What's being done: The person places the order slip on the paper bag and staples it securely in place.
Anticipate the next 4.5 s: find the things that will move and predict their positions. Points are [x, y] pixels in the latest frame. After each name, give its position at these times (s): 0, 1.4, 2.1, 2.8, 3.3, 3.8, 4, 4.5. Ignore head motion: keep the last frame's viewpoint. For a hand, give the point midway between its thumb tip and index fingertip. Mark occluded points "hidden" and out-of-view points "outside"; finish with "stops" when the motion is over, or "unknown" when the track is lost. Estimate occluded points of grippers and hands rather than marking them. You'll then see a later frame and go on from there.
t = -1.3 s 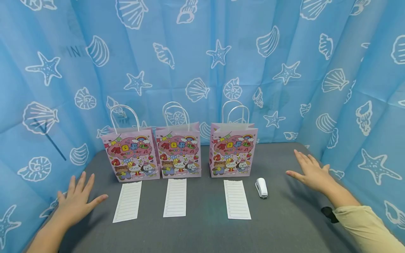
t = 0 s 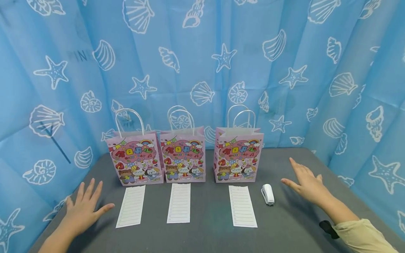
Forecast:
left hand: [112, 191] [116, 197] [121, 202] [127, 203] stops
right hand: [290, 168] [269, 174] [255, 173] [242, 176] [232, 178] [220, 183] [215, 184] [206, 187]

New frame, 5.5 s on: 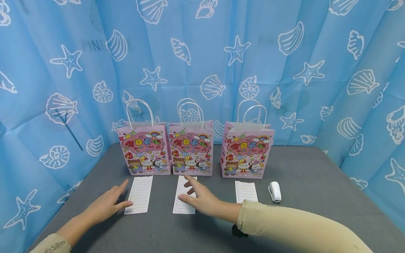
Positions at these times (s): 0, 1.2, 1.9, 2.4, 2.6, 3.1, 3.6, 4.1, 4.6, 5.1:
white lined order slip: [139, 195] [139, 195] [139, 195] [139, 195] [139, 195] [140, 193] [140, 194] [138, 194] [140, 187] [143, 182]
right hand: [185, 184] [162, 183] [153, 186] [151, 188] [151, 189] [152, 191] [151, 191] [151, 191] [157, 181] [157, 173]

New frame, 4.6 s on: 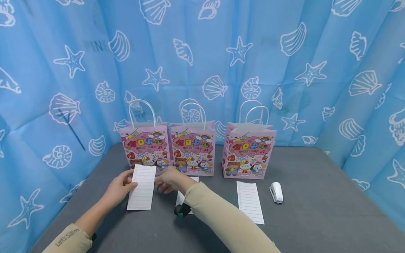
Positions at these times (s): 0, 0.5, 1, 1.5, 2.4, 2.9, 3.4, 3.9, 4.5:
white lined order slip: [142, 187] [145, 182] [146, 181] [147, 176] [146, 163] [148, 153] [147, 149] [147, 146] [147, 145]
left hand: [140, 177] [141, 174] [141, 173] [142, 168] [138, 153] [133, 133] [135, 126] [141, 126] [142, 128]
right hand: [159, 181] [159, 173] [160, 169] [160, 164] [159, 151] [160, 143] [158, 140] [158, 138] [158, 129]

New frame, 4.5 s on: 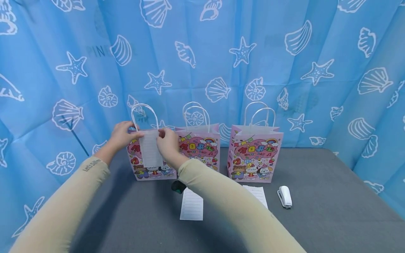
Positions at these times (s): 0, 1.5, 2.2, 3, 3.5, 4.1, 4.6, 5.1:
right hand: [161, 133] [165, 118] [186, 114] [221, 119] [243, 123] [267, 129] [282, 144] [287, 165]

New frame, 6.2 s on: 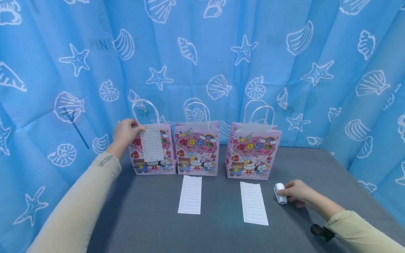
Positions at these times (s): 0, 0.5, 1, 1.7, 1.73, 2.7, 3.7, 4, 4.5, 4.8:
small white stapler: [280, 193] [278, 193] [278, 193] [281, 186] [281, 185] [279, 179] [268, 166] [265, 163] [263, 161] [260, 159]
right hand: [284, 192] [281, 193] [280, 192] [282, 182] [282, 182] [279, 173] [269, 164] [266, 160] [265, 156] [261, 154]

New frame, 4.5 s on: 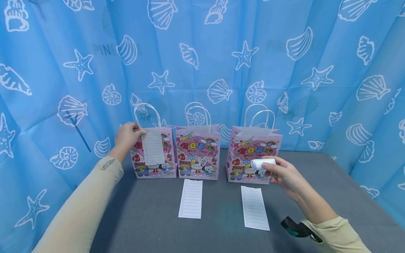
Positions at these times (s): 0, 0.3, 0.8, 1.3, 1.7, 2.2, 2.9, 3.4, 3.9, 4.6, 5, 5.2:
small white stapler: [263, 164] [260, 162] [257, 158] [256, 156] [251, 154] [241, 151] [226, 146] [217, 145] [209, 143] [196, 138] [189, 136] [185, 135]
right hand: [265, 160] [262, 157] [260, 154] [260, 149] [251, 149] [241, 151] [227, 146] [219, 145] [210, 144] [196, 140] [189, 137] [185, 137]

